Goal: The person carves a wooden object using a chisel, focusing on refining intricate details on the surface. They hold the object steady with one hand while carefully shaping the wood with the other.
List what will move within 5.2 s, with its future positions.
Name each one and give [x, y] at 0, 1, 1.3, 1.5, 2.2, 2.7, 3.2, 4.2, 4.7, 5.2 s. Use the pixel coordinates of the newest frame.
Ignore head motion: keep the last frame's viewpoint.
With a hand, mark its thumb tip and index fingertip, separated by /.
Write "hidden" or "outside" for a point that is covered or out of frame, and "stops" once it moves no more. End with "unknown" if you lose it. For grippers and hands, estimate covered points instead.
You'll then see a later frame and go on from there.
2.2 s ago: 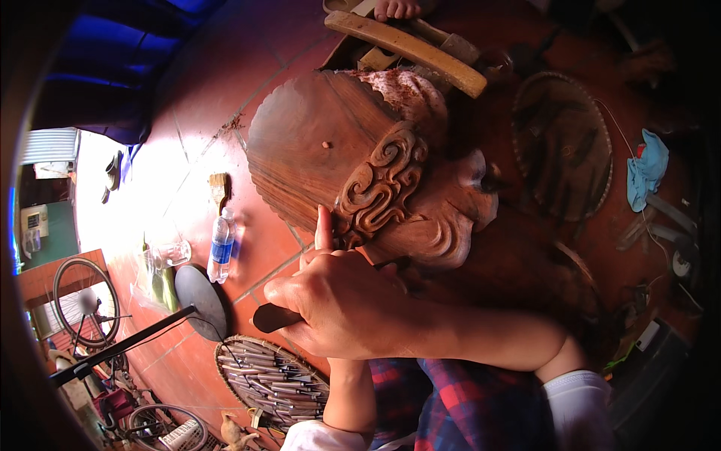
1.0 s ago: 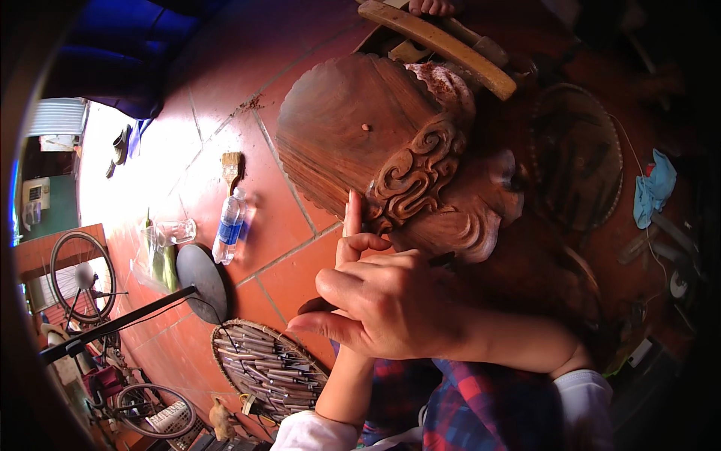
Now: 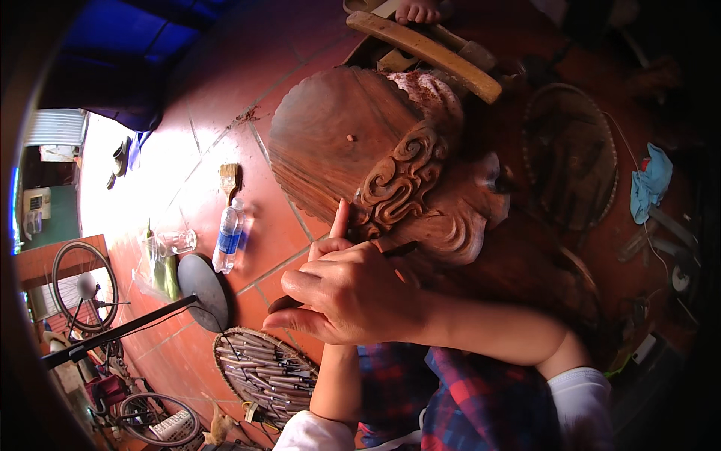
flat steel scraper blade (chisel): [392, 253] [399, 268] [398, 269] [392, 270] [381, 257] [300, 291] [401, 270] [351, 388] [351, 353] [409, 314]
left hand: [375, 272]/[359, 247] [366, 279]/[352, 255] [365, 278]/[351, 255] [369, 274]/[353, 252] [368, 274]/[353, 252] [369, 264]/[355, 243] [371, 264]/[356, 241] [404, 353]/[404, 340] [341, 377]/[366, 371] [430, 315]/[412, 303]
right hand: [271, 336]/[314, 297] [279, 326]/[318, 301] [273, 338]/[313, 306] [271, 336]/[304, 299] [268, 328]/[300, 295] [278, 312]/[313, 282] [288, 320]/[323, 297] [347, 383]/[342, 361] [358, 358]/[326, 336] [327, 375]/[328, 358]

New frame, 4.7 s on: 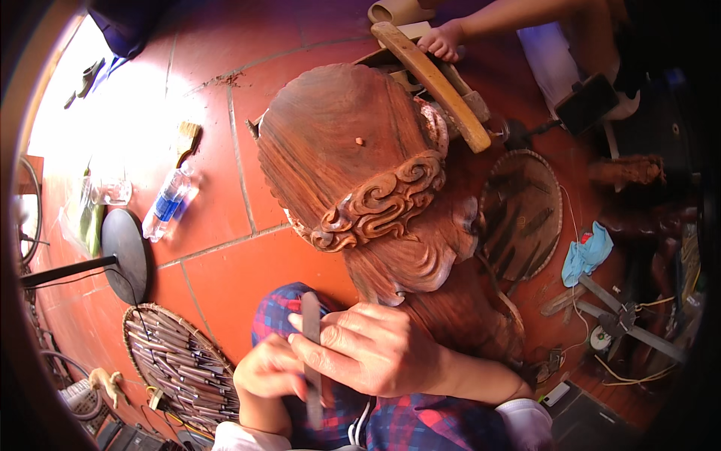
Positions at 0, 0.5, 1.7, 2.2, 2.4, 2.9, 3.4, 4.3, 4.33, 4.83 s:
flat steel scraper blade (chisel): [312, 359] [375, 327] [376, 294] [384, 296] [401, 297] [398, 301] [395, 298] [410, 286] [410, 287] [516, 324]
left hand: [297, 383]/[318, 379] [395, 331]/[377, 317] [406, 298]/[366, 282] [407, 303]/[371, 282] [400, 301]/[373, 284] [403, 305]/[372, 261] [402, 296]/[370, 277] [412, 294]/[389, 272] [415, 293]/[391, 271] [495, 376]/[468, 385]
right hand: [324, 365]/[296, 339] [284, 379]/[288, 361] [322, 355]/[287, 296] [321, 352]/[287, 284] [320, 353]/[289, 287] [320, 351]/[276, 282] [324, 355]/[298, 322] [305, 351]/[323, 335] [304, 350]/[321, 335] [520, 296]/[557, 260]

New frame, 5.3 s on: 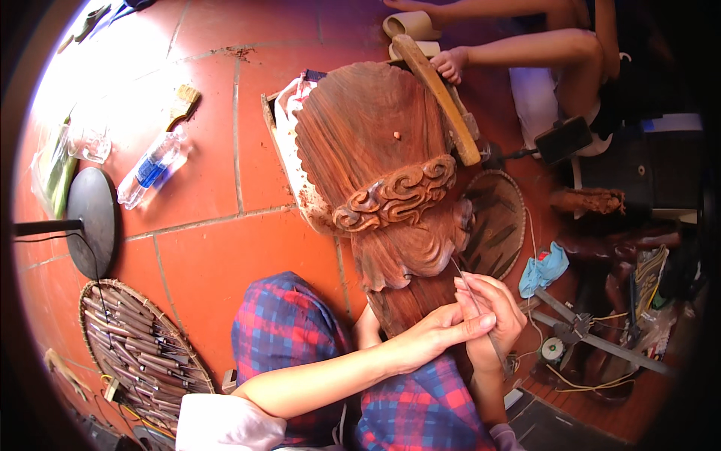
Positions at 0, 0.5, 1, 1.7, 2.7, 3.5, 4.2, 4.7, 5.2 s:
flat steel scraper blade (chisel): [482, 318] [487, 304] [475, 313] [469, 325] [469, 323] [466, 324] [475, 315] [465, 327] [485, 309]
left hand: [483, 320]/[500, 316] [461, 288]/[487, 286] [452, 284]/[471, 286] [439, 290]/[467, 287] [445, 287]/[475, 292] [442, 285]/[471, 296] [437, 283]/[467, 289] [434, 284]/[464, 295] [453, 274]/[480, 280]
right hand: [460, 297]/[469, 278] [459, 283]/[459, 271] [452, 281]/[449, 269] [443, 286]/[443, 282] [447, 286]/[445, 276] [449, 285]/[449, 278] [441, 284]/[439, 276] [441, 285]/[438, 280] [456, 275]/[455, 268]

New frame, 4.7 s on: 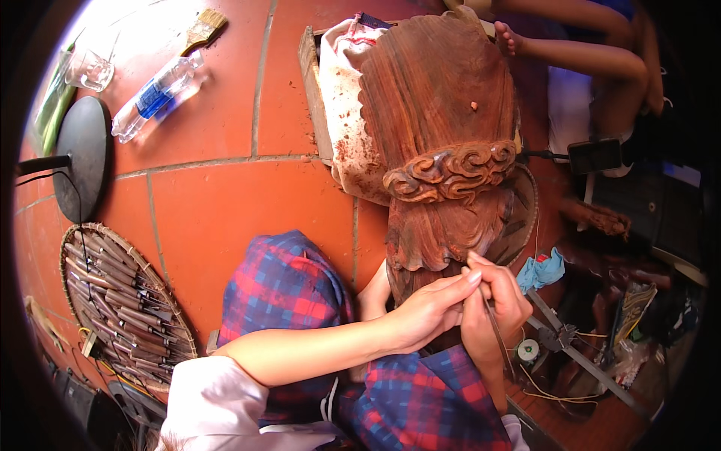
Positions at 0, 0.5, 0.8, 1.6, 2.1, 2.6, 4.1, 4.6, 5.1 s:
flat steel scraper blade (chisel): [493, 321] [514, 306] [515, 305] [520, 299] [517, 302] [517, 302] [487, 329] [538, 288] [505, 280]
left hand: [471, 271]/[496, 287] [491, 264]/[512, 275] [488, 263]/[512, 271] [493, 263]/[516, 271] [485, 267]/[509, 275] [483, 266]/[511, 276] [458, 295]/[484, 298] [479, 350]/[484, 331] [475, 342]/[499, 316]
right hand: [476, 273]/[476, 268] [491, 265]/[492, 258] [490, 268]/[488, 259] [492, 266]/[495, 259] [489, 270]/[487, 261] [491, 271]/[489, 260] [469, 281]/[472, 275] [503, 266]/[512, 272] [477, 268]/[480, 263]

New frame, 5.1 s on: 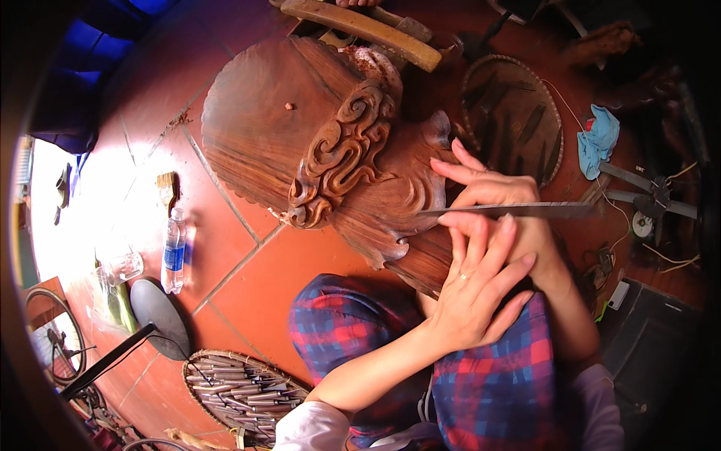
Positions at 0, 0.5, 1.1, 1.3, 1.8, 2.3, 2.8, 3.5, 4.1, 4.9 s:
flat steel scraper blade (chisel): [507, 210] [503, 227] [501, 220] [518, 201] [512, 203] [532, 207] [510, 214] [531, 211] [493, 237] [545, 190]
left hand: [523, 292]/[526, 255] [518, 306]/[520, 260] [524, 333]/[524, 260] [535, 314]/[532, 240] [526, 312]/[521, 241] [511, 316]/[507, 266] [522, 306]/[508, 251] [520, 320]/[512, 264] [506, 308]/[485, 254] [514, 329]/[509, 270]
right hand: [453, 222]/[457, 214] [455, 230]/[447, 218] [448, 231]/[453, 218] [455, 211]/[460, 198] [454, 212]/[458, 197] [477, 203]/[477, 196] [453, 209]/[454, 203] [487, 200]/[480, 189] [435, 230]/[437, 225] [502, 185]/[494, 164]

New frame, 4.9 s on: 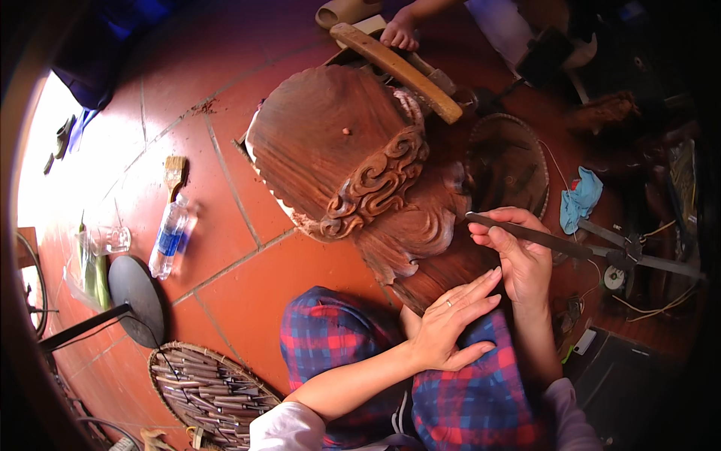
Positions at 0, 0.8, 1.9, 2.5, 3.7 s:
flat steel scraper blade (chisel): [530, 236] [510, 218] [507, 220] [500, 225] [497, 214]
left hand: [494, 347]/[494, 296] [505, 316]/[492, 255] [506, 326]/[498, 257] [505, 333]/[497, 271] [505, 324]/[498, 266]
right hand: [496, 228]/[492, 211] [455, 240]/[451, 234] [456, 233]/[450, 224] [452, 237]/[447, 233] [457, 232]/[448, 231]

